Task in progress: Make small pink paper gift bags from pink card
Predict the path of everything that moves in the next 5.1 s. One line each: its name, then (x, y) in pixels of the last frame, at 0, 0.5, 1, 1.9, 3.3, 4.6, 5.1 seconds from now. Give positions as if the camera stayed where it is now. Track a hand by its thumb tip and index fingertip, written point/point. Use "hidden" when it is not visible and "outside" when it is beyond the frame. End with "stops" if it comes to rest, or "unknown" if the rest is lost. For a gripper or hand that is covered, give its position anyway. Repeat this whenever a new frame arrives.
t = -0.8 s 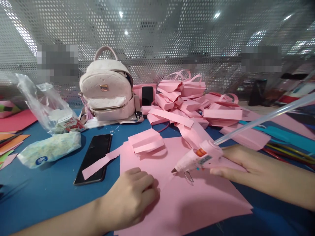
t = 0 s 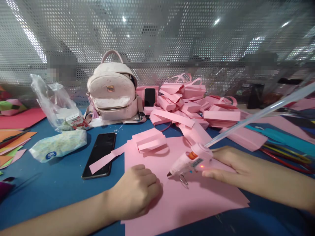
pink hot glue gun: (197, 158) (192, 160) (195, 159) hidden (201, 152) hidden (230, 139)
narrow pink card strip: (166, 179) (165, 182) (166, 180) (169, 176) (170, 176) (172, 175) (173, 174)
right hand: (200, 167)/(190, 155) (193, 170)/(183, 167) (198, 167)/(187, 154) unknown

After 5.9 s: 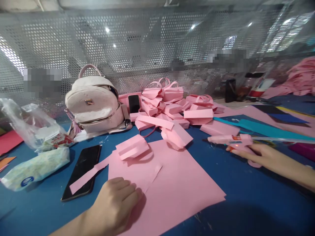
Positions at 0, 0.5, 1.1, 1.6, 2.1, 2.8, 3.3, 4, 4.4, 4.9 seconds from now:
narrow pink card strip: (152, 180) (151, 179) (150, 181) (150, 181) (151, 176) (150, 175) (151, 174) (150, 176) (151, 178) (151, 186)
left hand: (138, 195)/(141, 202) (138, 197)/(139, 202) (139, 191)/(130, 202) (139, 186)/(133, 195) (136, 183)/(139, 185) (136, 178)/(139, 180) (136, 178)/(139, 181) (136, 179)/(140, 182) (133, 179)/(130, 166) (125, 156)/(121, 139)

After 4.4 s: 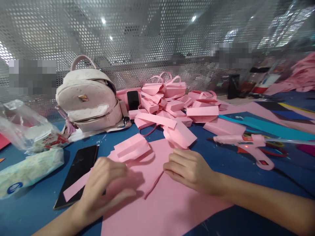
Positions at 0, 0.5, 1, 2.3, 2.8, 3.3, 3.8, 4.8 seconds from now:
narrow pink card strip: (154, 183) (153, 193) (150, 187) (138, 178) (137, 174) (137, 170) (138, 168) (136, 165)
small pink paper gift bag: (132, 148) (131, 146) (132, 155) (136, 164) (136, 164) (136, 162) (136, 160) (135, 158)
left hand: (133, 186)/(130, 171) (124, 158)/(120, 139) (123, 158)/(121, 158) (121, 164)/(122, 156) (121, 166)/(121, 162) (123, 166)/(121, 159) (121, 163)/(122, 157) (120, 158)/(123, 156)
right hand: (167, 165)/(167, 170) (164, 171)/(165, 175) (178, 169)/(171, 177) (163, 178)/(161, 174) (158, 170)/(156, 169) (157, 163)/(156, 162) (157, 159)/(154, 159) (153, 152)/(151, 153)

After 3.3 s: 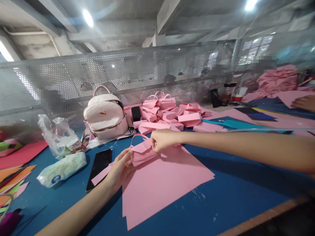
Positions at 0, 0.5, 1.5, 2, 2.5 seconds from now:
narrow pink card strip: (145, 157) (145, 156) (144, 156) (143, 156) (150, 152)
left hand: (136, 151)/(133, 151) (135, 151)/(134, 150) (133, 151)/(134, 150) (132, 151)/(135, 148) (143, 155)/(143, 150)
right hand: (158, 151)/(157, 152) (158, 149)/(156, 151) (155, 145)/(153, 146) (152, 149)/(147, 148) (160, 156)/(149, 149)

